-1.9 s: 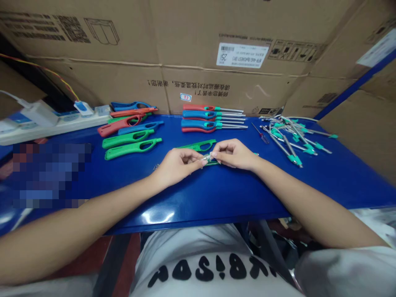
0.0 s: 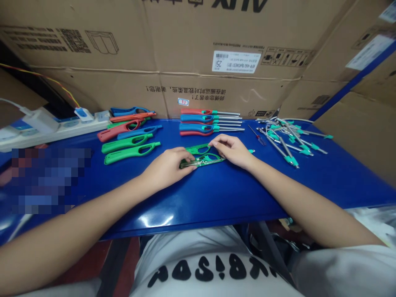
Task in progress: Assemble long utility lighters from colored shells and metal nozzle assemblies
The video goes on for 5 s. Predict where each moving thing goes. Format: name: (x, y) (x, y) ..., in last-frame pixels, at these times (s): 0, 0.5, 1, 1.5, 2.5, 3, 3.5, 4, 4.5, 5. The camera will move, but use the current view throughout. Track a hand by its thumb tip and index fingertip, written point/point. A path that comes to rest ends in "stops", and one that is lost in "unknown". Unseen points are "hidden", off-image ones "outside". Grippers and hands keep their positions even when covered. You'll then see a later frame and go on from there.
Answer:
metal nozzle assembly with teal collar: (231, 154) (231, 154) (232, 154) (232, 154) (224, 156) (224, 155) (225, 156) (224, 158) stops
left hand: (196, 167)/(195, 163) (195, 165)/(197, 166) (197, 168)/(199, 165) (197, 167)/(199, 164) (192, 163)/(194, 158) (198, 170)/(207, 164) (198, 170)/(208, 166) (200, 174)/(209, 170) stops
right hand: (210, 143)/(210, 147) (205, 155)/(204, 148) (203, 159)/(202, 150) (204, 159)/(203, 150) (215, 160)/(214, 161) (217, 159)/(213, 162) (218, 159)/(217, 162) (220, 164)/(218, 165) (221, 166)/(215, 168) (221, 167)/(214, 168)

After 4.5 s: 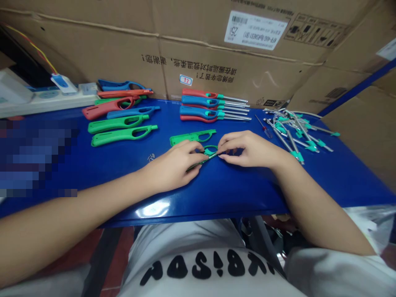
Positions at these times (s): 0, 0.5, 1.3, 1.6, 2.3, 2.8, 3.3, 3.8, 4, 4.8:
metal nozzle assembly with teal collar: (226, 148) (226, 149) (228, 148) (232, 145) (228, 147) (228, 145) (227, 145) (225, 137) stops
left hand: (201, 165)/(212, 160) (202, 165)/(213, 160) (199, 164)/(212, 159) (194, 157)/(207, 154) (196, 156)/(204, 154) (195, 155)/(206, 153) (195, 156)/(206, 155) (201, 164)/(207, 158) (204, 167)/(207, 159) (204, 168)/(208, 161)
right hand: (224, 157)/(217, 159) (223, 158)/(215, 159) (224, 155)/(218, 157) (225, 147)/(220, 146) (218, 150)/(216, 153) (214, 150)/(216, 150) (216, 153)/(214, 153) (216, 156)/(210, 156) (217, 158)/(209, 157) (218, 160)/(210, 159)

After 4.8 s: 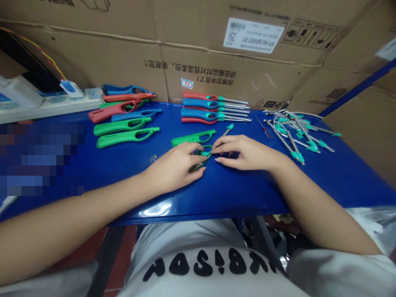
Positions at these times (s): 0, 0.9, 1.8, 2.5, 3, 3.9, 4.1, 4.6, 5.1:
green lighter shell base: (203, 158) (203, 157) (204, 155) (204, 155) (207, 151) (203, 155) stops
green lighter shell cover: (192, 139) (192, 139) (192, 139) (192, 139) (192, 139) (202, 148) (200, 151) stops
metal nozzle assembly with teal collar: (222, 137) (223, 136) (224, 137) (225, 137) (232, 145) (245, 146) (243, 146) stops
left hand: (204, 168)/(209, 162) (204, 167)/(207, 161) (203, 167)/(207, 162) (203, 166)/(208, 162) (200, 160)/(207, 159) (193, 155)/(195, 149) (192, 158)/(190, 154) (191, 161)/(191, 155) (191, 162)/(192, 155)
right hand: (218, 161)/(211, 159) (218, 161)/(211, 159) (220, 162)/(211, 160) (220, 161)/(212, 161) (219, 143)/(213, 143) (211, 156)/(207, 144) (210, 157)/(205, 147) stops

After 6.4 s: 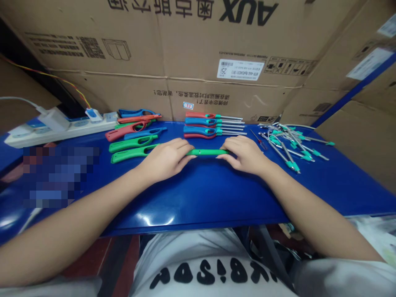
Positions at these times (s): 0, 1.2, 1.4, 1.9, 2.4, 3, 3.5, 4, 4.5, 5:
green lighter shell base: (204, 154) (201, 156) (201, 158) (199, 157) (199, 156) (198, 161) (198, 165) (201, 160) (208, 163) (200, 158)
green lighter shell cover: (204, 152) (201, 154) (201, 156) (199, 155) (199, 154) (198, 160) (198, 163) (201, 158) (208, 161) (200, 156)
metal nozzle assembly with teal collar: (243, 152) (234, 146) (234, 148) (227, 148) (227, 149) (234, 154) (233, 158) (238, 152) (247, 157) (236, 157)
left hand: (194, 157)/(194, 151) (200, 161)/(201, 153) (200, 163)/(200, 157) (198, 161)/(194, 158) (196, 160)/(195, 155) (200, 164)/(202, 162) (199, 167)/(199, 168) (199, 165)/(199, 153) (196, 167)/(199, 159) (187, 160)/(190, 152)
right hand: (217, 157)/(222, 155) (213, 156)/(209, 151) (213, 156)/(211, 156) (223, 155)/(219, 139) (224, 152)/(222, 152) (214, 160)/(214, 158) (214, 163)/(213, 164) (222, 156)/(222, 154) (247, 144)/(250, 140) unknown

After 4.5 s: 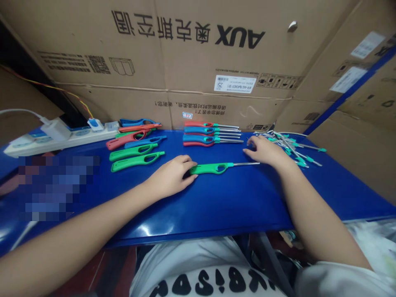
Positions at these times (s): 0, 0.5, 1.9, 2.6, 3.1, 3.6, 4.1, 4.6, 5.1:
green lighter shell base: (207, 171) (199, 166) (193, 163) (192, 164) (206, 172) (209, 175) stops
green lighter shell cover: (207, 168) (199, 163) (192, 161) (191, 162) (206, 171) (209, 173) stops
metal nozzle assembly with teal collar: (244, 164) (234, 164) (232, 161) (232, 161) (242, 166) (254, 165) stops
small purple-handled screwdriver: (254, 147) hidden (178, 174) (177, 172) (212, 146) (220, 141) stops
left hand: (195, 175)/(198, 166) (186, 167)/(189, 160) (185, 170)/(188, 162) (186, 171)/(189, 162) (197, 180)/(197, 169) (202, 169)/(200, 165) (202, 167)/(201, 165) stops

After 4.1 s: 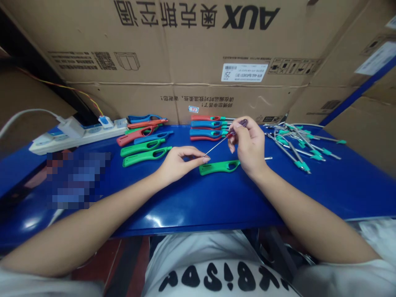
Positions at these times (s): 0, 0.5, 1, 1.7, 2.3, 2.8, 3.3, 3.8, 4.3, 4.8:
green lighter shell base: (218, 168) (218, 168) (218, 168) (217, 169) (217, 169) (212, 171) (211, 174) stops
green lighter shell cover: (218, 167) (218, 167) (218, 167) (217, 167) (217, 166) (212, 169) (211, 172) stops
metal nozzle assembly with teal collar: (267, 158) (267, 158) (267, 158) (264, 159) (260, 160) (257, 160) stops
small purple-handled screwdriver: (230, 134) (230, 134) (229, 134) (226, 139) (217, 145) (213, 146) (210, 150) stops
left hand: (211, 161)/(209, 160) (211, 161)/(209, 161) (212, 163)/(210, 162) (212, 169)/(209, 169) (213, 174)/(211, 174) (207, 178)/(212, 165) (209, 180)/(214, 169) (209, 180)/(210, 170) (210, 180)/(210, 171) (209, 180)/(209, 174)
right hand: (233, 117)/(233, 130) (234, 117)/(233, 131) (234, 118)/(232, 131) (225, 128)/(226, 134) (212, 147)/(209, 127) (210, 145)/(208, 125) (207, 152)/(202, 135) (209, 152)/(200, 134) stops

